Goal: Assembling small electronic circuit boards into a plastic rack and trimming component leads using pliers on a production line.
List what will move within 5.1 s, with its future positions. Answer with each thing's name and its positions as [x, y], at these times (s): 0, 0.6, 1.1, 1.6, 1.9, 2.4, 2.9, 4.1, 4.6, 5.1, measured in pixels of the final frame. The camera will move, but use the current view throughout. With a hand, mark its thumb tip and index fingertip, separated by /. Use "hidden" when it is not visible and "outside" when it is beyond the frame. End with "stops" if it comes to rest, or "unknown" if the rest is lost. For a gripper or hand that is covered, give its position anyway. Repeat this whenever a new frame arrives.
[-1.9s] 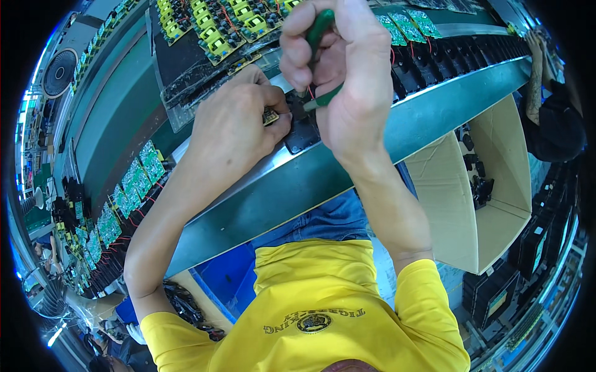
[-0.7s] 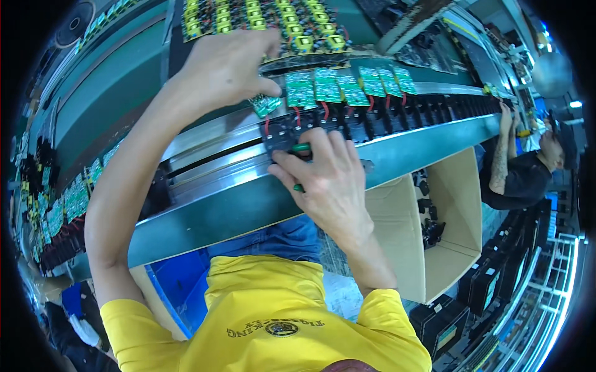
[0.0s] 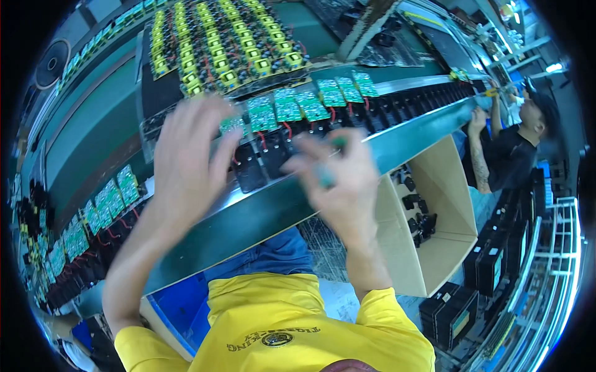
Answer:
green-handled cutting pliers: [330, 163] [320, 178] [305, 199] [285, 218] [282, 220] [292, 221] [209, 279] [113, 298] [232, 265] [445, 121]
small wired circuit board: [233, 126] [182, 151] [144, 173] [144, 173] [144, 173] [144, 173] [144, 173] hidden hidden hidden
black plastic housing: [249, 169] [200, 192] [165, 214] [165, 214] [165, 214] [165, 214] [165, 214] hidden hidden hidden
row of black housings with circuit boards: [315, 121] [266, 142] [193, 176] [200, 169] [203, 168] [191, 179] [182, 186] [114, 231] [104, 234] [122, 217]
row of empty black housings: [428, 98] [428, 98] [428, 98] [428, 98] [428, 98] [428, 98] [428, 98] [428, 98] [428, 98] [378, 115]
left hand: [238, 144]/[237, 123] [255, 232]/[229, 196] [298, 243]/[269, 198] [274, 216]/[268, 187] [273, 211]/[269, 190] [278, 210]/[274, 188] [210, 259]/[190, 251] [114, 276]/[99, 277] [252, 264]/[231, 233] [226, 170]/[228, 132]
right hand: [302, 158]/[306, 142] [329, 130]/[338, 124] [258, 254]/[270, 135] [237, 167]/[215, 110] [240, 160]/[219, 108] [249, 161]/[228, 103] [257, 145]/[241, 105] [101, 224]/[85, 190] [228, 306]/[189, 219] [433, 111]/[432, 107]

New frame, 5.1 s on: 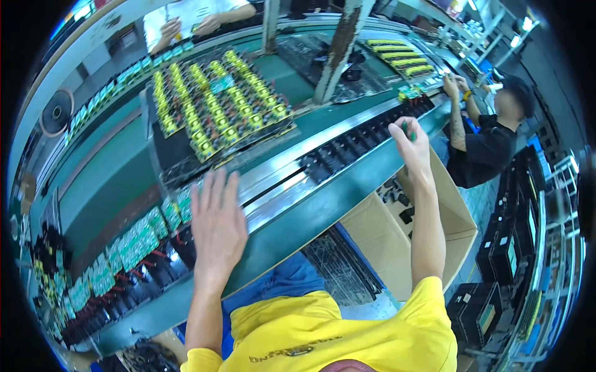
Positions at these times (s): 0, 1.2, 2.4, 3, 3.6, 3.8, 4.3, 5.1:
green-handled cutting pliers: [410, 133] hidden [338, 159] [260, 174] [269, 236] [273, 216] [292, 202] [316, 219]
row of black housings with circuit boards: [154, 251] [95, 300] stops
row of empty black housings: [354, 144] [380, 165] [288, 186] [300, 176] stops
small wired circuit board: [222, 85] [222, 85] [229, 107] [212, 198] [215, 250] [206, 246] [219, 238] [244, 258]
black plastic housing: [312, 168] [324, 210] [221, 229] stops
left hand: [238, 208]/[235, 178] [156, 276]/[145, 241] [235, 97]/[227, 85] [213, 168]/[218, 152] [226, 241]/[217, 234] [228, 238]/[221, 234] [243, 229]/[240, 223] [269, 242]/[261, 236]
right hand: [398, 128]/[397, 125] [428, 108]/[427, 102] [301, 159]/[300, 123] [223, 192]/[203, 188] [238, 227]/[228, 233] [244, 223]/[234, 223] [255, 222]/[254, 213] [383, 172]/[357, 168]

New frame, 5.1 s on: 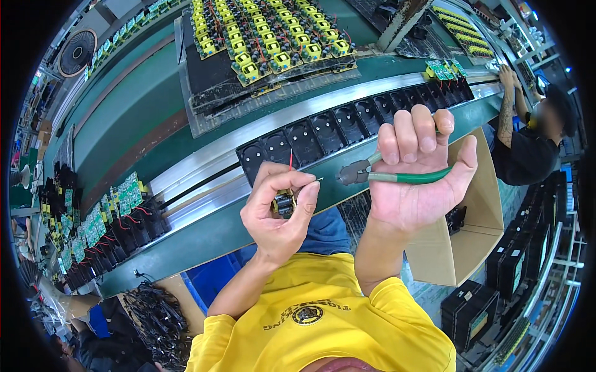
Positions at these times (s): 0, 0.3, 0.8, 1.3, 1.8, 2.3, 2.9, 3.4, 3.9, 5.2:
green-handled cutting pliers: [386, 171] [372, 174] [370, 176] [370, 180] [369, 243] [378, 249] [394, 192] [389, 195] [371, 255] [390, 201]
small wired circuit board: [284, 204] [282, 209] [288, 209] [288, 212] [310, 254] [313, 234] [299, 222] [304, 225] [316, 251] [307, 227]
left hand: [316, 188]/[309, 180] [315, 193]/[307, 185] [319, 194]/[312, 187] [319, 197]/[312, 190] [346, 223]/[352, 231] [352, 233]/[354, 229] [333, 210]/[330, 199] [337, 212]/[334, 203] [349, 235]/[351, 240] [339, 215]/[336, 208]
right hand: [470, 139]/[450, 123] [455, 138]/[435, 125] [451, 138]/[433, 140] [449, 138]/[434, 157] [504, 303]/[464, 309] [495, 329]/[467, 314] [469, 161]/[462, 149] [468, 157]/[457, 170] [505, 299]/[466, 303] [469, 172]/[458, 168]

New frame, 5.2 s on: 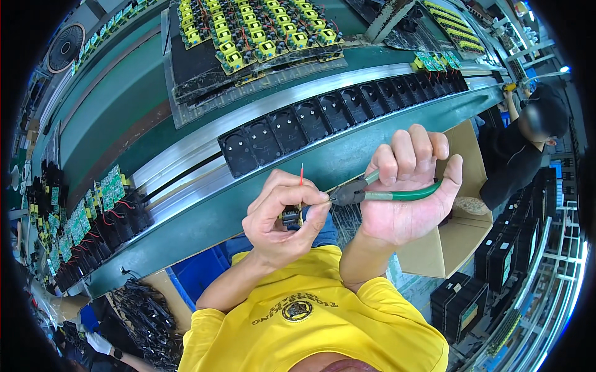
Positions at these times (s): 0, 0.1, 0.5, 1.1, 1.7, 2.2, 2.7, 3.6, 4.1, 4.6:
green-handled cutting pliers: [377, 190] [377, 191] [378, 192] [383, 188] [381, 209] [392, 212] [350, 172] [283, 169] stops
small wired circuit board: [292, 217] [291, 217] [294, 213] [290, 219] [298, 218] [298, 237] [276, 223] [198, 145] stops
left hand: [325, 204]/[321, 197] [323, 205]/[321, 198] [328, 210]/[322, 201] [323, 209]/[320, 202] [332, 219]/[330, 215] [335, 214]/[339, 220] [291, 184]/[298, 183] [216, 145]/[214, 144] stops
right hand: [460, 160]/[448, 156] [460, 161]/[448, 162] [466, 154]/[451, 166] [460, 149]/[450, 152] [498, 173]/[473, 210] [503, 253]/[508, 254] [307, 185]/[302, 160] [263, 169]/[259, 156] stops

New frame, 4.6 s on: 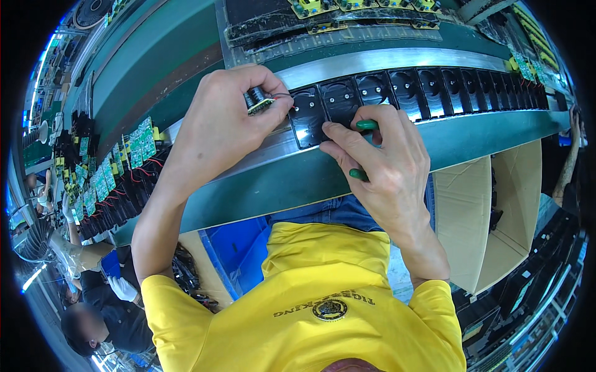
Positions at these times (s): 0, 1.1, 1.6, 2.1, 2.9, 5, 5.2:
green-handled cutting pliers: [362, 147] [364, 148] [364, 148] [332, 76] [361, 93] [359, 144] [359, 143]
small wired circuit board: [258, 100] [260, 100] [269, 101] [269, 106] [268, 114] [291, 108] [291, 107]
left hand: [281, 103]/[275, 102] [279, 102]/[276, 99] [283, 104]/[280, 101] [264, 106]/[282, 104] [274, 109]/[281, 105] [296, 97]/[295, 95] [300, 98]/[299, 98]
right hand: [332, 141]/[334, 127] [335, 141]/[335, 128] [336, 140]/[333, 119] [370, 3]/[318, 13] [334, 22]/outside [335, 140]/[334, 125] [336, 141]/[333, 124]

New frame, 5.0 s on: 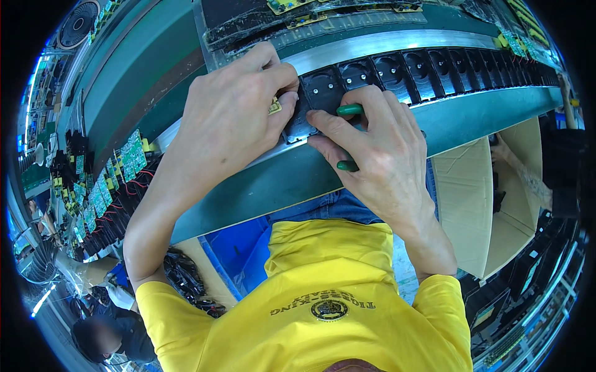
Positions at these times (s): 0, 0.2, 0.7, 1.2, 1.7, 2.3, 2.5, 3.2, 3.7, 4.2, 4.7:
green-handled cutting pliers: [348, 135] [348, 134] [344, 138] [357, 159] [305, 65] [345, 100] [338, 135] [506, 87] [489, 87] [447, 88] [460, 232]
row of empty black housings: [414, 76] [414, 76] [414, 76] [414, 76] [414, 76] [414, 76] [414, 76] [431, 75] [398, 80] [506, 99] [506, 99]
small wired circuit board: [275, 105] [275, 104] [275, 112] [275, 118] [276, 116] [275, 113] [279, 77] [145, 137] hidden hidden hidden
black plastic housing: [298, 119] [298, 118] [298, 121] [297, 117] [297, 117] [290, 117] [285, 123] [169, 178] hidden hidden hidden
small wired circuit board: hidden hidden hidden outside outside outside outside outside outside [318, 38] [348, 282]
left hand: [279, 94]/[277, 92] [283, 94]/[282, 94] [283, 101]/[283, 99] [276, 108]/[274, 107] [280, 112]/[277, 108] [274, 114]/[270, 105] [265, 93]/[280, 67] [161, 175]/[174, 147] outside [319, 51]/outside [361, 248]/[394, 142]
right hand: [323, 133]/[320, 118] [324, 134]/[319, 117] [322, 134]/[318, 122] [307, 135]/[301, 96] outside/[277, 13] [274, 107]/[244, 61] [322, 142]/[306, 116] [490, 69]/[495, 74] [488, 77]/[492, 69] [401, 75]/[425, 40] [388, 253]/[399, 242]

